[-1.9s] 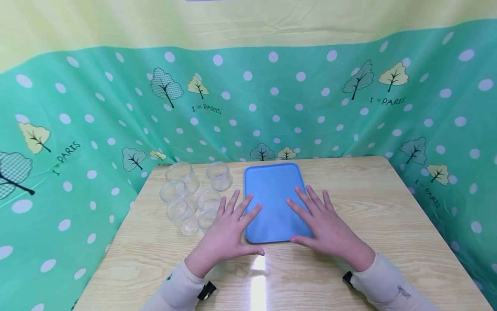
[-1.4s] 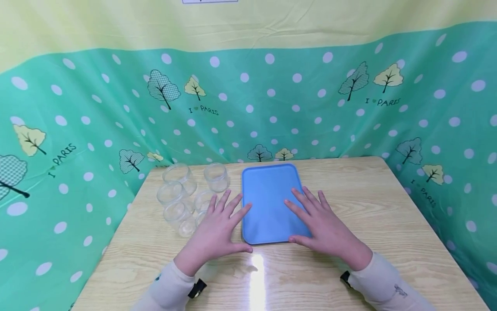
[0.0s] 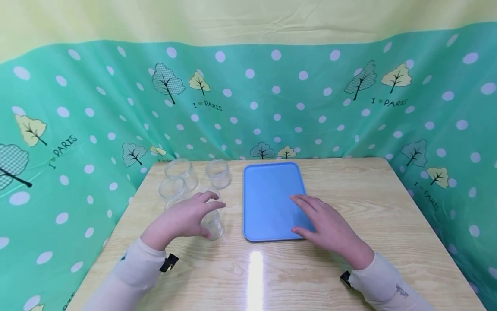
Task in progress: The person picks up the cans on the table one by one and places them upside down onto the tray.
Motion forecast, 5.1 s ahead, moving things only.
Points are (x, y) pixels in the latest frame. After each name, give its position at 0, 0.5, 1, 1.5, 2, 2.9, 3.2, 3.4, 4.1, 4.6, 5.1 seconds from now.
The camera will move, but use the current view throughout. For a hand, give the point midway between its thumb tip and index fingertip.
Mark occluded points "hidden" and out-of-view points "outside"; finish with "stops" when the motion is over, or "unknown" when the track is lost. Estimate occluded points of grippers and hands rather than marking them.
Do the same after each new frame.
tall clear plastic can: (211, 225) (211, 225) (214, 225) (214, 225) (215, 223) (228, 211) (230, 208) (233, 206) (245, 196) (247, 199) (257, 202)
left hand: (213, 223) (210, 223) (209, 225) (209, 225) (208, 223) (218, 211) (220, 209) (223, 207) (228, 197) (228, 200) (237, 203)

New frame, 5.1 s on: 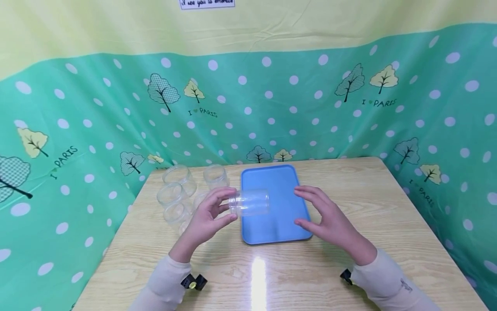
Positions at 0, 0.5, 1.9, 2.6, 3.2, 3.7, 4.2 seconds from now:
tall clear plastic can: (249, 203) (258, 211) (269, 216) (270, 217) (270, 216) (273, 212) (280, 204)
left hand: (232, 205) (242, 214) (252, 218) (251, 219) (250, 218) (247, 217) (252, 226)
right hand: (293, 209) (289, 215) (284, 223) (285, 224) (285, 221) (289, 218) (295, 211)

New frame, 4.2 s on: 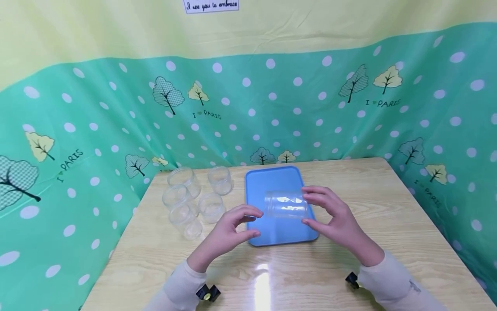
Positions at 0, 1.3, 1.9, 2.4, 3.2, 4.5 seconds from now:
tall clear plastic can: (286, 205) (296, 155) (293, 152) (290, 153) (286, 160) (285, 170)
left hand: (259, 227) (260, 233) (261, 234) (261, 236) (261, 239) (262, 241)
right hand: (302, 212) (307, 156) (300, 150) (295, 148) (285, 155) (279, 163)

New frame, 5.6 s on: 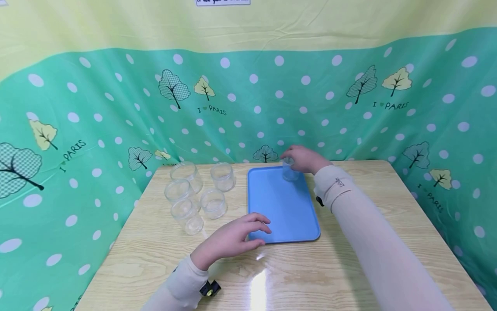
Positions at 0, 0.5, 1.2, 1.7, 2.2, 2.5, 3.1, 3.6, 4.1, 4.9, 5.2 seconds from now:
right hand: (284, 164) (283, 162) (283, 160) (281, 159) (281, 160) (279, 163) (281, 167) (285, 173) (291, 184) (303, 199) (306, 202)

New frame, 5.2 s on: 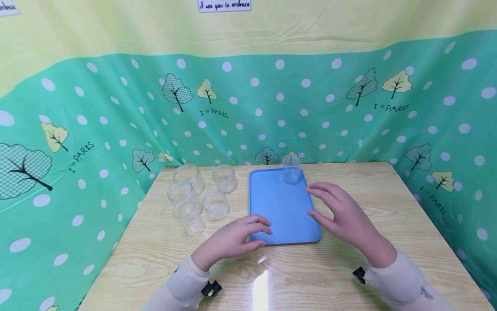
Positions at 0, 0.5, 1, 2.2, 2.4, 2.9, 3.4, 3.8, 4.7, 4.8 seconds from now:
left hand: (265, 241) (265, 241) (266, 241) (247, 225) (242, 224) (228, 222) (214, 218) (204, 213) (188, 210) (187, 211)

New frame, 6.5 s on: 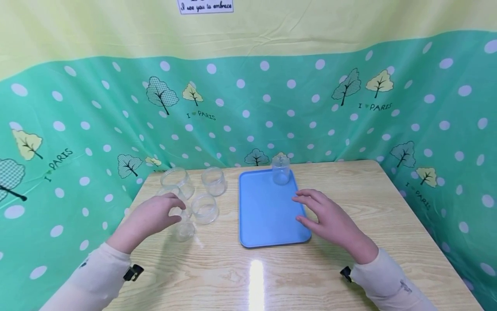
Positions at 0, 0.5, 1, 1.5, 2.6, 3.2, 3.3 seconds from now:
tall clear plastic can: (180, 225) (180, 225) (181, 226) (182, 228) (187, 233) (205, 216) (209, 215)
left hand: (178, 216) (179, 217) (178, 221) (176, 223) (179, 227) (193, 216) (195, 215)

